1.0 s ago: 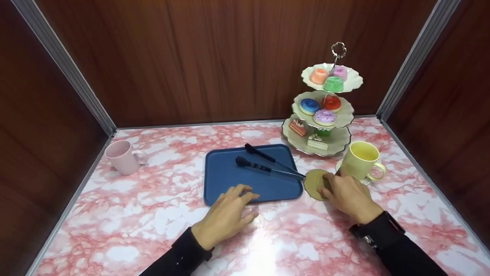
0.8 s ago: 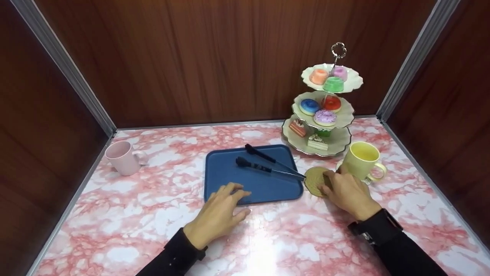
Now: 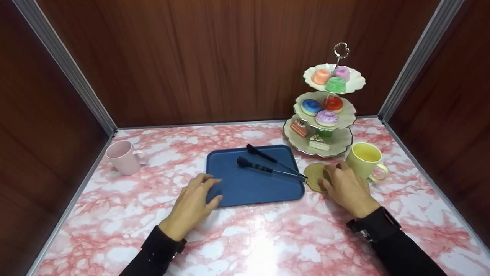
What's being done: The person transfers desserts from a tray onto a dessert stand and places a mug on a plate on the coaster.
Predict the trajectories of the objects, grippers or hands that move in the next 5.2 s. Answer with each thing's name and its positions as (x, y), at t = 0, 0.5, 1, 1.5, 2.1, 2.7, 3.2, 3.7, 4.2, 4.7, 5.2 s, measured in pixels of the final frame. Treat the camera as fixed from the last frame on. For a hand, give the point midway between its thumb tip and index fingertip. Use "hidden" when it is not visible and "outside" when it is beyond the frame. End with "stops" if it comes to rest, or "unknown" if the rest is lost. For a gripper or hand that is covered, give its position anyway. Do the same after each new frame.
pink mug: (123, 158) (123, 158) (123, 158) (123, 158) (123, 158) (123, 155) (124, 155) (129, 158) (137, 162) (148, 159) (166, 156)
left hand: (225, 186) (200, 173) (176, 163) (142, 156) (122, 154) (122, 150) (125, 150) (130, 152) (139, 155) (150, 152) (169, 150)
right hand: (328, 173) (323, 163) (313, 165) (302, 167) (285, 168) (270, 168) (258, 167) (248, 167) (240, 168) (233, 169) (226, 170)

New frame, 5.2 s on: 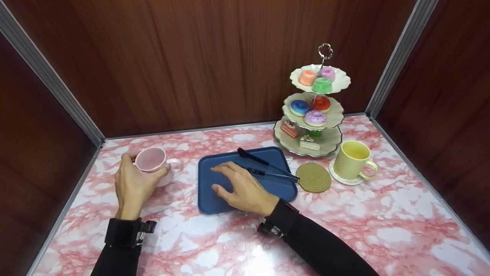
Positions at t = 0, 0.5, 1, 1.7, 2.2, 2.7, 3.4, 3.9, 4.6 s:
pink mug: (154, 166) (174, 169) (192, 174) (207, 179) (217, 178) (229, 179) (252, 177) (268, 176) (291, 166)
left hand: (158, 159) (179, 160) (198, 167) (212, 171) (221, 172) (232, 174) (253, 172) (258, 173) (246, 172)
right hand: (217, 176) (215, 173) (219, 178) (229, 182) (240, 181) (255, 180) (278, 179) (292, 178) (317, 170)

